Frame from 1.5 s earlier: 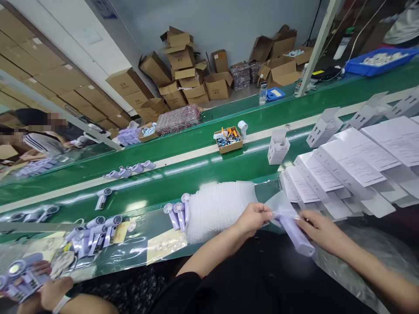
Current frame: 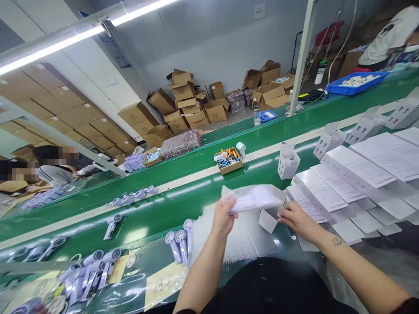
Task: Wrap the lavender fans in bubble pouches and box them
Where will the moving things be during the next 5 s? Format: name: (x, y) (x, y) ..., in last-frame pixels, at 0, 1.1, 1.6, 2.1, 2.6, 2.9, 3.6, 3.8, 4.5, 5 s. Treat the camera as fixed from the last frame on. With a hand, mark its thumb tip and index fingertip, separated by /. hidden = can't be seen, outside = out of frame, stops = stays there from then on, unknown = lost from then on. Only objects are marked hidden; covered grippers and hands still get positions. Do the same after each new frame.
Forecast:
lavender handheld fan: (254, 200) (262, 211) hidden hidden hidden hidden hidden hidden hidden hidden
lavender handheld fan: (174, 246) (174, 246) (174, 246) (233, 238) (324, 225) (325, 268) (295, 241) (299, 238) (295, 243) (295, 241)
clear bubble pouch: (252, 199) (262, 210) hidden hidden hidden hidden hidden hidden hidden hidden
clear bubble pouch: hidden hidden hidden hidden (263, 221) (258, 217) (264, 204) (278, 205) (264, 212) (270, 202)
small white carton: (270, 216) (264, 209) (263, 185) (262, 167) stops
left hand: (234, 199)/(233, 197) (268, 224)/(267, 212) (170, 252)/(171, 254) unknown
right hand: (281, 218)/(280, 217) (269, 221)/(267, 210) unknown

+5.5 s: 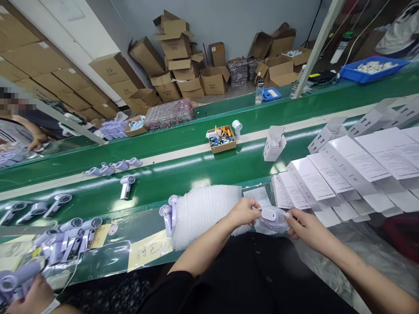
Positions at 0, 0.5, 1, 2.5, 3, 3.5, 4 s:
lavender handheld fan: (271, 219) (268, 223) (222, 179) (241, 155) hidden hidden hidden
lavender handheld fan: (166, 220) (166, 220) (166, 220) (166, 220) (166, 221) (179, 204) (310, 227)
clear bubble pouch: (272, 222) (267, 221) (220, 178) (241, 155) hidden hidden hidden
clear bubble pouch: (258, 197) (258, 197) (258, 197) (258, 197) (258, 197) (258, 197) (260, 206)
small white carton: (282, 192) (282, 192) hidden (243, 158) (270, 146) stops
left hand: (259, 213)/(262, 211) (262, 208)/(257, 211) (204, 174)/(207, 175) (242, 160)/(242, 155) (163, 215)/(163, 215) (179, 211)/(184, 218) (267, 236)/(269, 231)
right hand: (283, 216)/(290, 224) (296, 207)/(301, 204) unknown

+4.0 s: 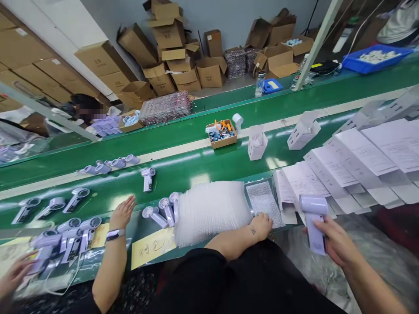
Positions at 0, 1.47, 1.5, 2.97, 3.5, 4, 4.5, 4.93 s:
lavender handheld fan: (315, 222) (287, 222) (285, 225) (235, 143) (250, 145) (243, 151) hidden hidden
lavender handheld fan: (155, 216) (155, 216) (155, 216) (155, 216) (155, 216) (155, 216) (149, 221) (249, 203)
clear bubble pouch: (264, 201) (284, 218) (284, 220) (233, 146) (247, 147) (243, 152) hidden hidden
small white carton: (285, 195) (285, 195) (285, 195) (243, 153) (252, 152) (243, 151) (253, 149) (253, 149)
left hand: (271, 231)/(272, 226) (280, 217)/(274, 218) (280, 215)/(274, 217) (230, 145)/(229, 145) (252, 148)/(250, 140) (216, 169)/(216, 166) (157, 221)/(160, 226) (240, 212)/(244, 218)
right hand: (314, 219)/(310, 212) (295, 218)/(304, 225) (297, 218)/(306, 225) (246, 149)/(242, 142) (248, 157)/(248, 146) (246, 155)/(245, 147) (248, 195)/(248, 190) (249, 195)/(245, 197)

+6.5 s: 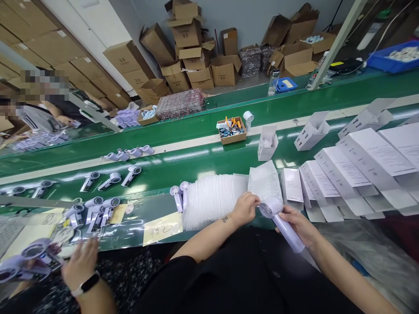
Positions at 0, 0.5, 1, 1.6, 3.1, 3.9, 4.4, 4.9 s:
lavender handheld fan: (283, 223) (282, 225) (287, 225) (276, 216) (252, 176) (267, 180) hidden hidden
clear bubble pouch: (265, 184) (265, 193) (254, 191) (275, 216) (249, 176) (268, 179) hidden hidden
clear bubble pouch: (256, 176) (256, 176) (256, 176) (256, 176) (256, 176) (256, 176) (256, 176) (234, 180)
small white carton: (293, 187) (293, 187) (293, 187) (293, 187) (259, 170) (267, 179) (266, 160) (266, 143)
left hand: (258, 203)/(260, 205) (265, 209)/(266, 209) (270, 207)/(270, 206) (268, 213)/(268, 212) (243, 174)/(236, 173) (276, 194)/(275, 182) (181, 191)/(184, 191) (175, 197)/(178, 202)
right hand: (277, 214)/(274, 208) (278, 214)/(280, 212) (280, 212)/(287, 215) (292, 218)/(292, 222) (265, 172)/(261, 161) (276, 191)/(274, 171) unknown

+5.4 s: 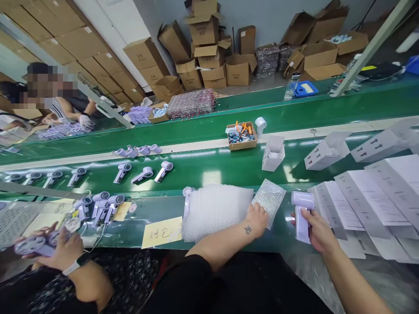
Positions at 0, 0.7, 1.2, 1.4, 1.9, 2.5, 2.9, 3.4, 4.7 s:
lavender handheld fan: (302, 215) (301, 243) (295, 246) (290, 244) (286, 244) (291, 241) (296, 245) (273, 213) (275, 211)
clear bubble pouch: (268, 201) (285, 200) (277, 202) (279, 204) (278, 236) (289, 259) (317, 274) (295, 227) (293, 222)
left hand: (266, 224)/(267, 217) (276, 213)/(277, 212) (276, 238)/(278, 234) (274, 241)/(275, 236) (271, 233)/(271, 231) (275, 236)/(277, 233) (283, 237)/(284, 225) (268, 202)/(263, 197) (284, 227)/(284, 212)
right hand: (298, 209)/(297, 206) (295, 230)/(290, 223) (288, 236)/(288, 220) (286, 236)/(290, 230) (287, 248)/(292, 246) (299, 251)/(294, 242) (314, 240)/(309, 228) (411, 223)/outside (279, 226)/(283, 209)

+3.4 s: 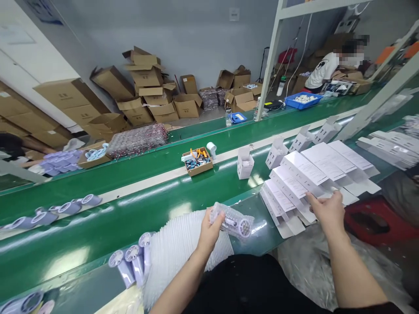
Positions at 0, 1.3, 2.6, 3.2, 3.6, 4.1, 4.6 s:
lavender handheld fan: (122, 268) (122, 268) (114, 270) (261, 231) (267, 246) (257, 246) (258, 245)
clear bubble pouch: hidden hidden hidden (221, 226) (223, 221) (220, 216) (231, 217)
small white carton: hidden (239, 220) (237, 165) stops
left hand: (226, 213)/(223, 211) (246, 231)/(243, 218) (120, 272)/(128, 277) (231, 264)/(230, 266) (232, 244)/(232, 244) (233, 231)/(234, 232) (243, 236)/(238, 226)
right hand: (306, 192)/(326, 190) (243, 233)/(242, 215) (216, 237)/(217, 232) (260, 222)/(258, 223) (263, 236)/(262, 240) (249, 234)/(246, 231) (250, 235)/(244, 226)

